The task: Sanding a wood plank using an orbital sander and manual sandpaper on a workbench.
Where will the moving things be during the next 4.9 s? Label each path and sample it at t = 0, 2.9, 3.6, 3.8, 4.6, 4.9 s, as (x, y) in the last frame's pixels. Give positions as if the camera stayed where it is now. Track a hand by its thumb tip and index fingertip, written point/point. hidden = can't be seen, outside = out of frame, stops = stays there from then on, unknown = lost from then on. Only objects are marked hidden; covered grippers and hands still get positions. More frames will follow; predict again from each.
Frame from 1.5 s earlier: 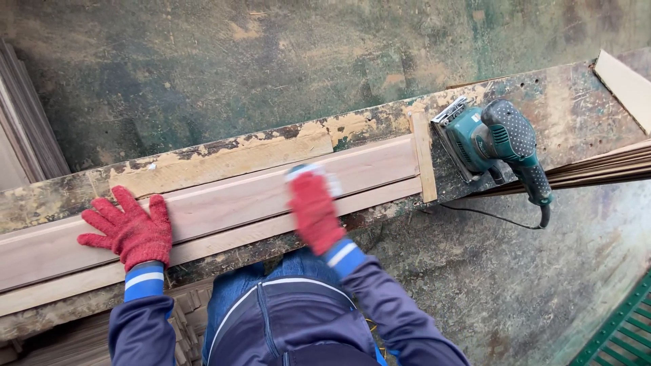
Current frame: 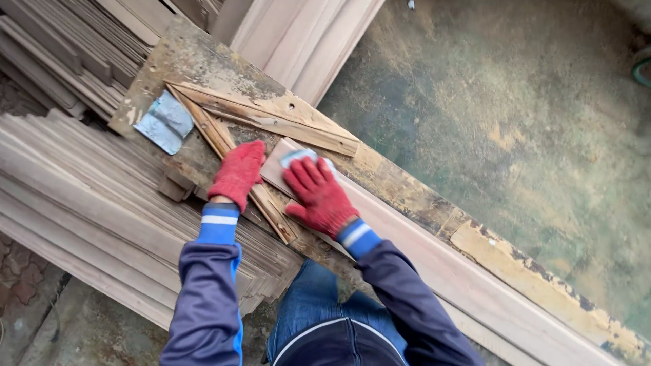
long pale wood plank: (463, 285) (476, 319) (440, 339) (440, 339) (353, 289) (347, 288)
folded pale blue sandpaper: (305, 165) outside (371, 305) (385, 316) hidden hidden
left hand: (266, 145)/(263, 146) (248, 187)/(244, 182) (362, 312)/(359, 309) (371, 336)/(370, 335) (262, 212)/(253, 211) (260, 211)/(253, 210)
right hand: (286, 218)/(288, 172) outside (380, 364)/(409, 299) (374, 320)/(398, 279) (260, 256)/(270, 248) (263, 256)/(270, 254)

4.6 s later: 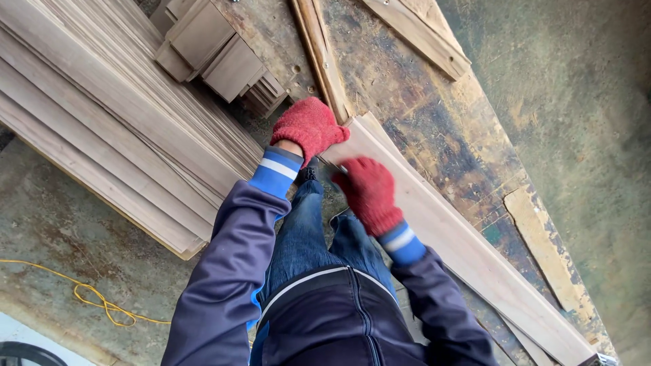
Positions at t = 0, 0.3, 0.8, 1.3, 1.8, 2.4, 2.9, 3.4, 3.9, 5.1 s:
long pale wood plank: (442, 236) (442, 234) (453, 232) (466, 236) (490, 251) (506, 251) (505, 268) (494, 258) (491, 256) (498, 267)
folded pale blue sandpaper: hidden hidden (411, 234) (401, 226) (419, 237) (384, 207) (472, 276) (471, 279) (505, 311) (513, 328)
left hand: (343, 129)/(324, 124) (346, 126)/(326, 123) (347, 130)/(327, 134) (344, 134)/(329, 132) (385, 129)/(390, 93) (401, 150)/(392, 96) (461, 188)/(463, 152) (458, 189)/(457, 152) (461, 190)/(457, 153) (464, 186)/(481, 163)
right hand: (329, 179)/(342, 173) (333, 180)/(342, 178) (395, 234)/(402, 229) (390, 224)/(396, 222) (412, 241)/(418, 233) (386, 211)/(391, 203) (464, 277)/(474, 272) (466, 283)/(471, 276) (499, 307)/(504, 299) (512, 325)/(519, 317)

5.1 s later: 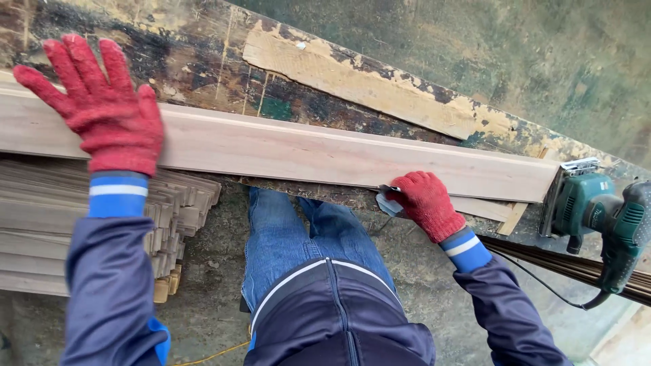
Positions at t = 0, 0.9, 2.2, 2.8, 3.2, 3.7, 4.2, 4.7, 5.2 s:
long pale wood plank: (259, 147) (292, 155) (305, 152) (325, 154) (336, 159) (337, 160) (331, 159) (324, 166) (322, 163)
folded pale blue sandpaper: (390, 200) (403, 202) (468, 204) (523, 210) (538, 207) (534, 208) (530, 210) (525, 211) (459, 185)
left hand: (154, 80)/(117, 40) (292, 131)/(290, 98) (299, 165)/(322, 131) (299, 160)/(326, 133) (314, 164)/(333, 140) (310, 166)/(333, 140) (310, 162)/(331, 139) (307, 166)/(330, 143) (234, 194)/(194, 179)
right hand: (389, 197)/(390, 184) (401, 195)/(409, 190) (457, 200)/(466, 189) (513, 207)/(523, 200) (533, 204)/(541, 197) (545, 204)/(545, 200) (545, 199)/(549, 198) (534, 207)/(529, 196) (441, 208)/(458, 174)

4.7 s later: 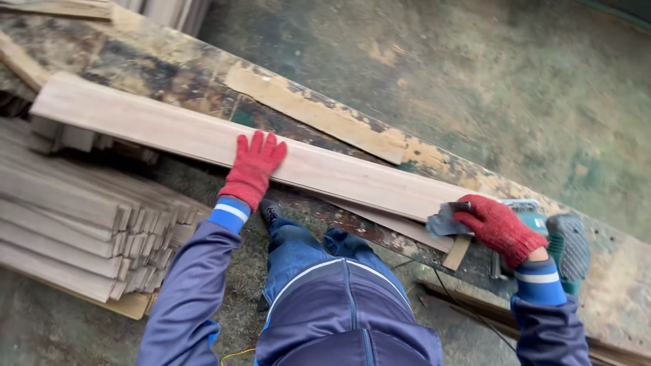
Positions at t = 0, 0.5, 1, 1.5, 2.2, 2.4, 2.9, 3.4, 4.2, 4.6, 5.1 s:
long pale wood plank: (270, 156) (272, 156) (251, 151) (214, 138) (181, 126) (173, 123) (165, 119) (165, 121) (203, 131) (196, 127) (218, 136)
folded pale blue sandpaper: (448, 220) (384, 188) (292, 164) (55, 99) (57, 99) (96, 104) (98, 107) (81, 101) (145, 94) (115, 86) (116, 103)
left hand: (264, 162)/(283, 145) (203, 177)/(174, 158) (51, 118)/(48, 115) (61, 111)/(73, 116) (66, 110)/(75, 112) (65, 108)/(74, 111) (61, 104)/(74, 109) (64, 107)/(77, 113) (70, 109)/(78, 119) (61, 106)/(72, 114) (64, 109)/(74, 119)
right hand: (451, 214)/(453, 208) (368, 206)/(386, 180) (261, 186)/(296, 153) (37, 142)/(59, 95) (31, 143)/(60, 99) (63, 156)/(94, 115) (95, 137)/(86, 109) (69, 125)/(71, 102) (134, 117)/(144, 99) (98, 110)/(108, 89) (102, 124)/(109, 101)

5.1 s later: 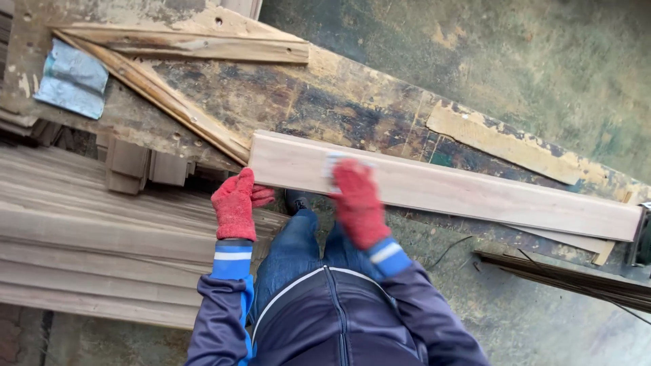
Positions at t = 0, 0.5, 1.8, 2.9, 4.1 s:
long pale wood plank: (442, 190) (442, 188) (436, 188) (459, 192) (451, 194)
folded pale blue sandpaper: (341, 169) (360, 186) (424, 196) (474, 191) (435, 203)
right hand: (327, 193)/(333, 167) (341, 210)/(346, 186) (399, 216)/(408, 198) (456, 209)/(463, 191) (419, 220)/(429, 199)

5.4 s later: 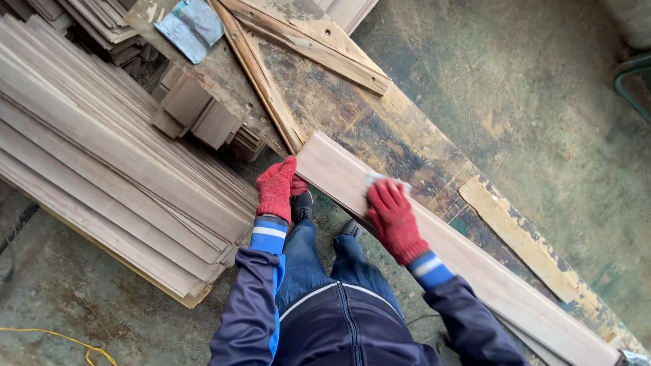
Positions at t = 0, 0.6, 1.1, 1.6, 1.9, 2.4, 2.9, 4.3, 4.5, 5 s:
long pale wood plank: (448, 250) (438, 243) (443, 249) (460, 257) (467, 261) (475, 265) (474, 265) (478, 279) stops
folded pale blue sandpaper: (384, 185) (340, 189) (350, 187) (475, 243) (451, 229) (515, 290) (546, 297) (501, 310) (569, 351) (552, 314)
left hand: (290, 158)/(292, 165) (287, 156)/(292, 166) (286, 161)/(289, 165) (296, 157)/(280, 140) (380, 172)/(370, 144) (390, 175)/(379, 149) (382, 173)/(375, 151) (445, 232)/(442, 202) stops
right hand: (362, 206)/(362, 185) (330, 214)/(326, 193) (329, 214)/(330, 190) (448, 257)/(458, 241) (425, 243)/(443, 230) (482, 283)/(500, 278) (518, 292)/(539, 290) (492, 315)/(502, 308) (545, 346)/(554, 346) (528, 311)/(543, 302)

